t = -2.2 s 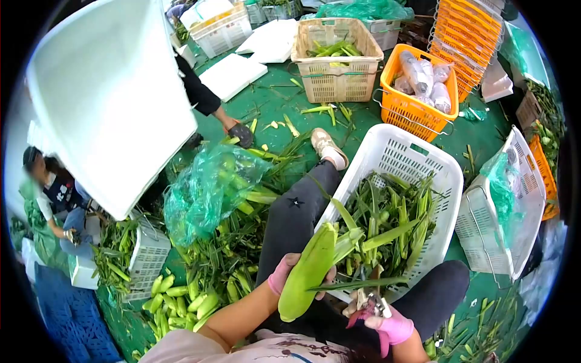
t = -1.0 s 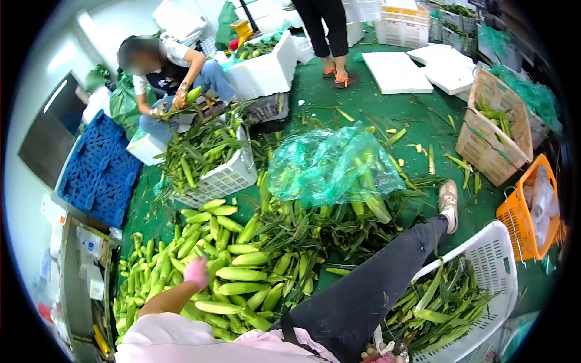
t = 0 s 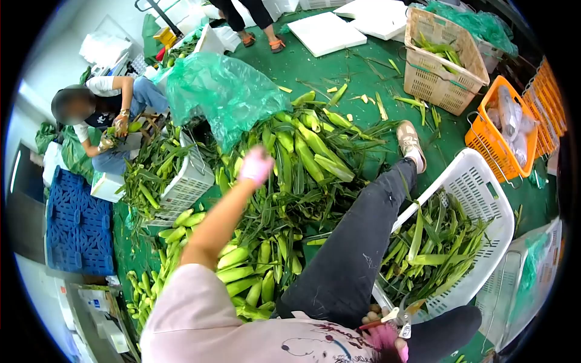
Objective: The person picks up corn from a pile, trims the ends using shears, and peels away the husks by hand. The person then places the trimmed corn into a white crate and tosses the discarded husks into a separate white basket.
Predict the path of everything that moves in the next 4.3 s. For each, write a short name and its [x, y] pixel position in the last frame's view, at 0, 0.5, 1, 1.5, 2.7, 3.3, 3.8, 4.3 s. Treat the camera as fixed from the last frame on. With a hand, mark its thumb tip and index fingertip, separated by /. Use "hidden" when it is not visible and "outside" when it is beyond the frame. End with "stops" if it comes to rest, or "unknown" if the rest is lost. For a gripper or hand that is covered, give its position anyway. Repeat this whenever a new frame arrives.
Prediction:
pink-handled shears: [399, 318] [408, 310] [441, 304] [437, 311] [492, 304] [433, 313] [462, 303] [436, 323]
green plastic bag: [222, 93] [240, 104] stops
green ear of corn: [284, 170] [299, 190] [428, 281] [419, 287] [429, 294] [432, 282] [417, 246] [416, 295]
left hand: [264, 158]/[257, 151] [292, 194]/[312, 195] [406, 289]/[412, 294] [399, 308]/[403, 275] [416, 276]/[419, 270] [423, 301]/[424, 277] [410, 274]/[411, 241] [398, 312]/[422, 284]
right hand: [389, 324]/[379, 316] [401, 332]/[396, 300] [425, 322]/[449, 281] [428, 321]/[438, 303] [475, 304]/[495, 287] [421, 313]/[435, 296] [448, 303]/[471, 287] [422, 335]/[436, 305]

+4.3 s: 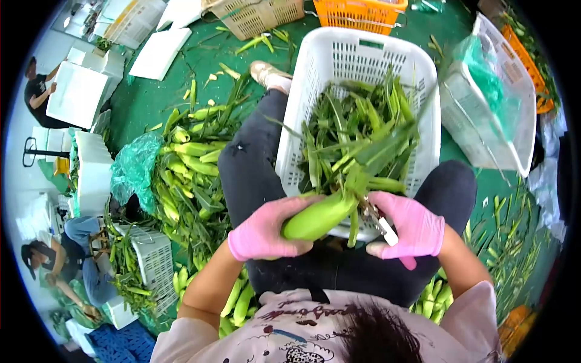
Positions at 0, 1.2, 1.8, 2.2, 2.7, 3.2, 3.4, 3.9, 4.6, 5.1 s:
pink-handled shears: [383, 225] [370, 194] [356, 251] [364, 246] [344, 259] [372, 236] [371, 226] [382, 246] [403, 234] [370, 208]
green ear of corn: [320, 216] [245, 260] hidden hidden hidden hidden hidden hidden hidden hidden
green ear of corn: hidden hidden hidden [205, 192] [282, 165] [304, 174] [317, 170] [344, 211] [273, 137] [311, 168]
left hand: [310, 247]/[322, 199] [224, 271]/[265, 261] [185, 253]/[177, 248] [201, 208]/[198, 202] [269, 210]/[250, 173] [324, 203]/[307, 147] [327, 214]/[316, 155] [332, 244]/[351, 194] [315, 155]/[294, 115] [267, 168]/[284, 158]
right hand: [371, 251]/[367, 204] [365, 197]/[360, 198] [329, 261]/[329, 254] [343, 261]/[338, 260] [325, 304]/[319, 234] [360, 268]/[350, 239] [361, 261]/[358, 218] [369, 269]/[379, 245] [378, 268]/[379, 238] [348, 223]/[365, 191]

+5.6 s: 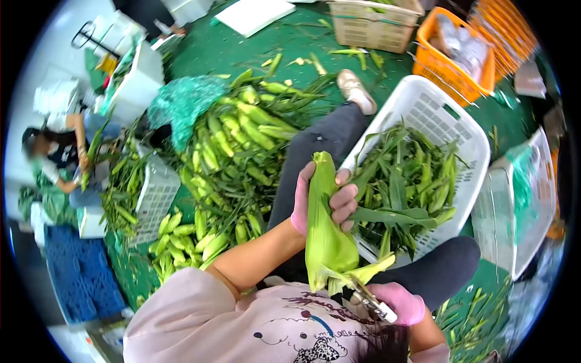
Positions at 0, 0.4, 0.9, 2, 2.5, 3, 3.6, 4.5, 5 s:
pink-handled shears: [372, 303] [415, 239] [365, 248] [366, 254] [373, 257] [371, 238] [458, 242] [463, 231] [439, 242]
green ear of corn: [327, 227] [304, 249] [163, 286] [165, 278] [165, 278] hidden hidden hidden hidden
green ear of corn: hidden hidden hidden hidden [207, 185] [276, 179] [386, 177] [410, 224] [414, 232]
left hand: [310, 161]/[335, 183] [292, 214]/[327, 221] [166, 301]/[171, 309] [222, 280]/[198, 276] [223, 185]/[227, 188] [280, 215]/[260, 181] [372, 221]/[381, 198] [400, 233]/[400, 234] [389, 244]/[423, 222]
right hand: [365, 329]/[355, 299] [415, 265]/[399, 228] [385, 235]/[366, 242] [388, 239]/[369, 239] [398, 252]/[379, 249] [353, 255]/[367, 216] [452, 262]/[434, 237] [445, 244]/[452, 220] [425, 247]/[425, 229]

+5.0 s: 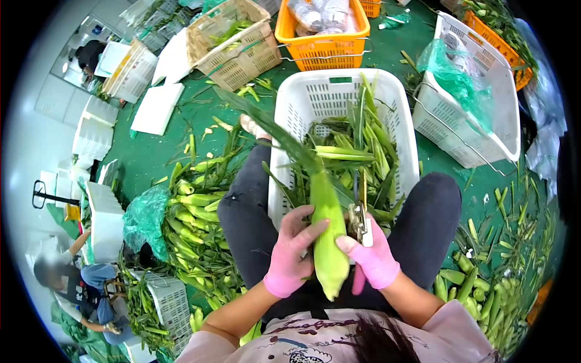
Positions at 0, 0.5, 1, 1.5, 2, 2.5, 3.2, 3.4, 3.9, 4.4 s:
pink-handled shears: [362, 223] [355, 245] [360, 249] [338, 246] [358, 262] [342, 258] [350, 258] [342, 260] [341, 264] [329, 258]
green ear of corn: [329, 231] [304, 245] [287, 261] [234, 306] hidden hidden hidden hidden hidden hidden
green ear of corn: hidden hidden hidden [208, 213] [208, 213] [208, 213] [200, 217] [212, 222] [221, 214] [197, 220]
left hand: [321, 252]/[328, 219] [298, 244]/[312, 228] [266, 263]/[307, 260] [228, 309]/[237, 299] [207, 215]/[199, 219] [215, 228]/[216, 224] [220, 225]/[223, 232] [213, 238]/[210, 243] [223, 211]/[220, 218] [207, 230]/[205, 223]
right hand: [340, 241]/[343, 219] [346, 272]/[344, 235] [355, 272]/[343, 261] [330, 250]/[332, 244] [328, 276]/[335, 265] [327, 283]/[331, 268] [327, 281]/[331, 264] [327, 284]/[330, 265] [322, 287]/[326, 265] [320, 282]/[322, 249]

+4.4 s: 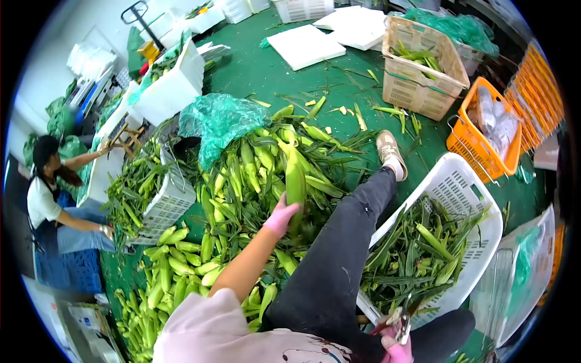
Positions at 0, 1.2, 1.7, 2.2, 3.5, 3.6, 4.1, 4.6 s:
pink-handled shears: [399, 324] [413, 329] [404, 332] [417, 332] [385, 333] [389, 334] [407, 337] [387, 315]
green ear of corn: [295, 183] [410, 296] [405, 294] [394, 309] [188, 296] hidden hidden hidden
green ear of corn: hidden hidden hidden hidden [274, 215] [274, 215] [292, 207] [358, 256]
left hand: [300, 203]/[297, 191] [415, 278]/[437, 267] [411, 304]/[410, 280] [389, 329]/[402, 302] [189, 283]/[183, 272] [234, 238]/[238, 225] [275, 214]/[281, 200] [355, 277]/[356, 236]
right hand: [385, 338]/[392, 310] [409, 336]/[407, 325] [390, 340]/[413, 314] [408, 342]/[404, 333] [374, 340]/[374, 330] [374, 341]/[373, 331] [399, 351]/[396, 335] [372, 336]/[383, 299]

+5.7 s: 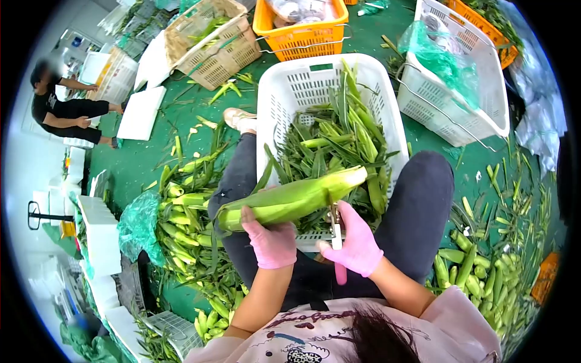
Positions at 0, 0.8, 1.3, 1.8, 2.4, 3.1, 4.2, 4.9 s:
pink-handled shears: [335, 230] [327, 227] [330, 234] [326, 241] [320, 250] [332, 252] [333, 240] [354, 262]
green ear of corn: [289, 200] [248, 257] [304, 234] [307, 183] [248, 263] hidden hidden hidden
green ear of corn: hidden hidden hidden [204, 247] [204, 247] [204, 247] [269, 244] [293, 268]
left hand: [243, 208]/[261, 191] [226, 222]/[264, 215] [292, 221]/[291, 206] [274, 211]/[276, 202] [247, 264]/[257, 251] [208, 252]/[208, 244] [275, 270]/[282, 230] [268, 279]/[304, 264]
right hand: [321, 244]/[333, 205] [342, 257]/[309, 239] [315, 246]/[313, 226] [316, 249]/[325, 216] [316, 275]/[311, 245] [331, 255]/[328, 245] [326, 266]/[315, 229] [351, 291]/[335, 272]

